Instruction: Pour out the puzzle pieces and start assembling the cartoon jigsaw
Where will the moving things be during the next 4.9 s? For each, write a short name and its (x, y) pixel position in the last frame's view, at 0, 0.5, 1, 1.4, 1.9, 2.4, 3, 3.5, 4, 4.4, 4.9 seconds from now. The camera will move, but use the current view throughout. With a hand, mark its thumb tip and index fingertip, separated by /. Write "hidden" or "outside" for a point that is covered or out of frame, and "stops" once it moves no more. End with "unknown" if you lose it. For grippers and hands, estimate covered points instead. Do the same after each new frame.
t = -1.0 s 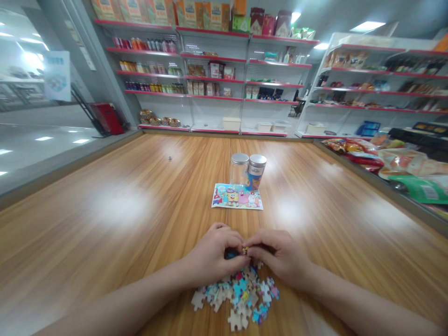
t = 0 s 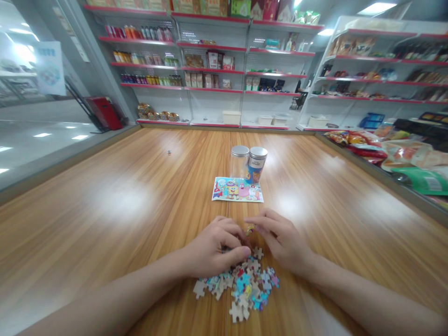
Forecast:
yellow patterned puzzle piece: (250, 230) (249, 231) (249, 228) (247, 230) (243, 239) (245, 237) (247, 230) stops
pile of loose puzzle pieces: (239, 285) (239, 285) (239, 285) (239, 285) (239, 285) (239, 285) (239, 285) (239, 285) (240, 299) stops
left hand: (252, 256)/(247, 265) (245, 232)/(248, 242) (242, 240)/(254, 235) (244, 242)/(250, 239) (235, 226)/(234, 230) (238, 237)/(246, 238) (238, 239)/(251, 240) (237, 242)/(241, 246) (240, 288)/(236, 268) (240, 283)/(231, 272) (240, 272)/(231, 262)
right hand: (258, 226)/(246, 222) (251, 224)/(245, 225) (260, 240)/(253, 241) (257, 238)/(246, 234) (253, 241)/(251, 242) (251, 241)/(249, 242) (254, 232)/(247, 235) (254, 238)/(247, 235) (243, 283)/(242, 270) (240, 290)/(240, 274) (245, 297)/(248, 288)

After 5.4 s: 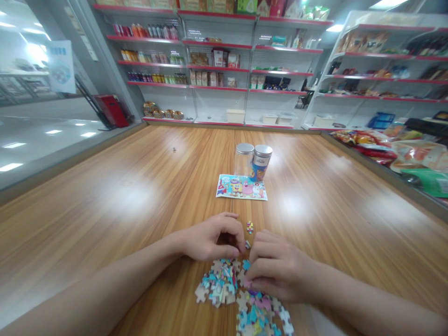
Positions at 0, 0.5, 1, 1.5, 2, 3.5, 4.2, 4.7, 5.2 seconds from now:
pile of loose puzzle pieces: (244, 293) (244, 295) (243, 296) (243, 298) (243, 300) (243, 302) (244, 298) stops
left hand: (243, 259)/(243, 257) (241, 253)/(248, 251) (233, 271)/(242, 264) (233, 273)/(238, 267) (233, 272)/(237, 268) (230, 260)/(234, 262) (239, 256)/(246, 255) (243, 271)/(252, 261) (244, 261)/(250, 254)
right hand: (249, 290)/(250, 283) (251, 277)/(246, 274) (249, 284)/(244, 279) (250, 285)/(249, 282) (252, 318)/(246, 290) (255, 270)/(258, 273) (269, 264)/(259, 259) (271, 265)/(262, 258) (266, 262)/(258, 256)

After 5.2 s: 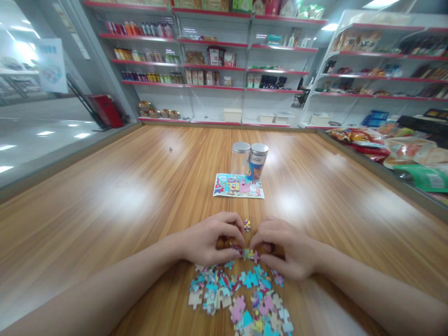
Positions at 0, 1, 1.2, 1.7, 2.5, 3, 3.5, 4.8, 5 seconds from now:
pink and yellow puzzle piece: (253, 255) (252, 251) (251, 251) (251, 247) (251, 239) (253, 235) (254, 235) (245, 235) (245, 238)
left hand: (241, 258)/(247, 252) (239, 260)/(244, 257) (239, 259)/(246, 255) (238, 257)/(243, 259) (239, 245)/(254, 239) (237, 243)/(252, 237) (236, 248)/(252, 242) (243, 233)/(248, 226) (241, 232)/(248, 231)
right hand: (263, 259)/(255, 254) (260, 251)/(255, 251) (257, 253)/(253, 251) (257, 251)/(253, 245) (257, 243)/(256, 240) (259, 237)/(258, 236) (262, 233)/(250, 228) (253, 236)/(248, 231) (251, 245)/(247, 242)

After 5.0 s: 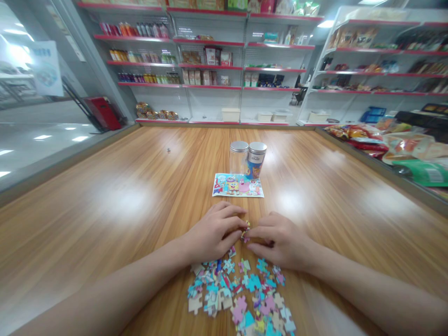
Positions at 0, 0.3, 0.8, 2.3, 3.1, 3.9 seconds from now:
pink and yellow puzzle piece: (246, 238) (251, 234) (252, 229) stops
left hand: (241, 232)/(249, 230) (242, 232)/(248, 230) (239, 230)/(248, 229) (239, 241)/(252, 240) (237, 234)/(249, 234) (237, 231)/(246, 232)
right hand: (251, 244)/(248, 241) (253, 239)/(252, 234) (256, 232)/(255, 231) (255, 230)/(256, 229) (264, 233)/(258, 235) (257, 231)/(255, 228)

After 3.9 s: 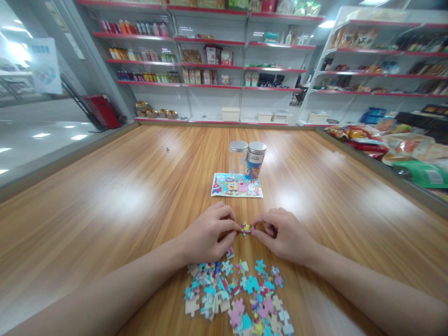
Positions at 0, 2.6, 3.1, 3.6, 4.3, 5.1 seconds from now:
pile of loose puzzle pieces: (239, 294) (239, 294) (239, 294) (225, 289) (228, 285) (228, 290)

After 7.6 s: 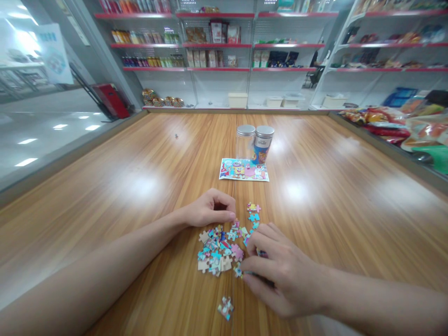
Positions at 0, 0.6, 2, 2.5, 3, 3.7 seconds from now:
pile of loose puzzle pieces: (232, 253) (232, 254) (230, 254) (229, 251) (225, 253) (222, 255)
right hand: (248, 276)/(247, 276) (245, 261)/(245, 258) (243, 289)/(232, 267) (241, 289)/(245, 285) (235, 269)/(236, 266) (229, 266)/(232, 267)

